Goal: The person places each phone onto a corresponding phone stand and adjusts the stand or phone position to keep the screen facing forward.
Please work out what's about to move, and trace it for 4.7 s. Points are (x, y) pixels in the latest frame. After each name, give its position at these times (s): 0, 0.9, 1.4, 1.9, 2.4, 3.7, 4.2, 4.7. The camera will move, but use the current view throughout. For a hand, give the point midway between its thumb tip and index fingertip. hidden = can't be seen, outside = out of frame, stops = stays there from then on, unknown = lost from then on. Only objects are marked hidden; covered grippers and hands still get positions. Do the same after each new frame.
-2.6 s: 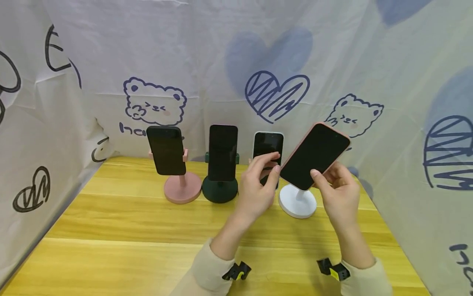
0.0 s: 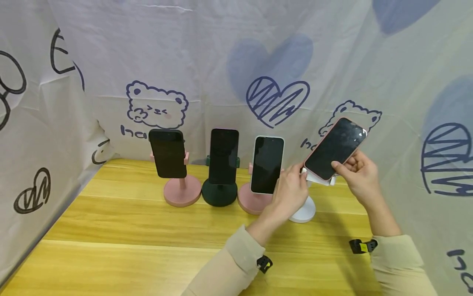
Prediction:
phone with pink case: (336, 150) (334, 148) (333, 149) (330, 151) (327, 150) (327, 152) stops
right hand: (328, 160) (327, 160) (326, 158) (324, 159) (324, 155) (327, 144) stops

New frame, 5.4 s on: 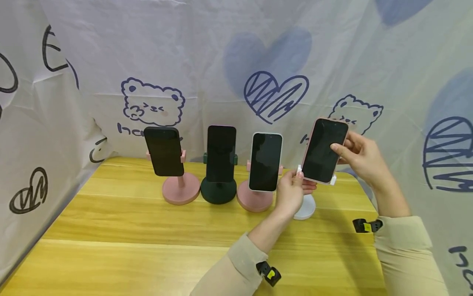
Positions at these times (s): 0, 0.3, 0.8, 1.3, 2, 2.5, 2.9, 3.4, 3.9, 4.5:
phone with pink case: (324, 151) (324, 152) (325, 152) (324, 154) (323, 157) (322, 158) (322, 160) (320, 165) (319, 168) (319, 169)
right hand: (324, 143) (324, 144) (324, 145) (324, 147) (322, 148) (321, 150) (322, 151) (320, 157) stops

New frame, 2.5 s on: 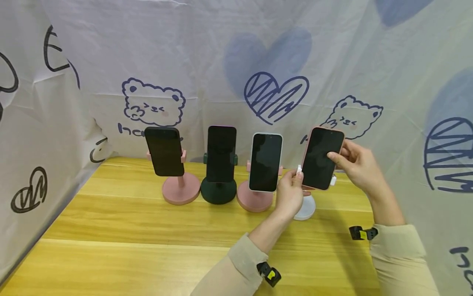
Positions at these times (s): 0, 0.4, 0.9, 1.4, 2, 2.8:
phone with pink case: (322, 159) (322, 161) (320, 165) stops
left hand: (296, 170) (297, 171) (297, 171) (297, 171) (297, 170) (278, 193)
right hand: (321, 150) (322, 152) (320, 158) (318, 158) (319, 157) (328, 160)

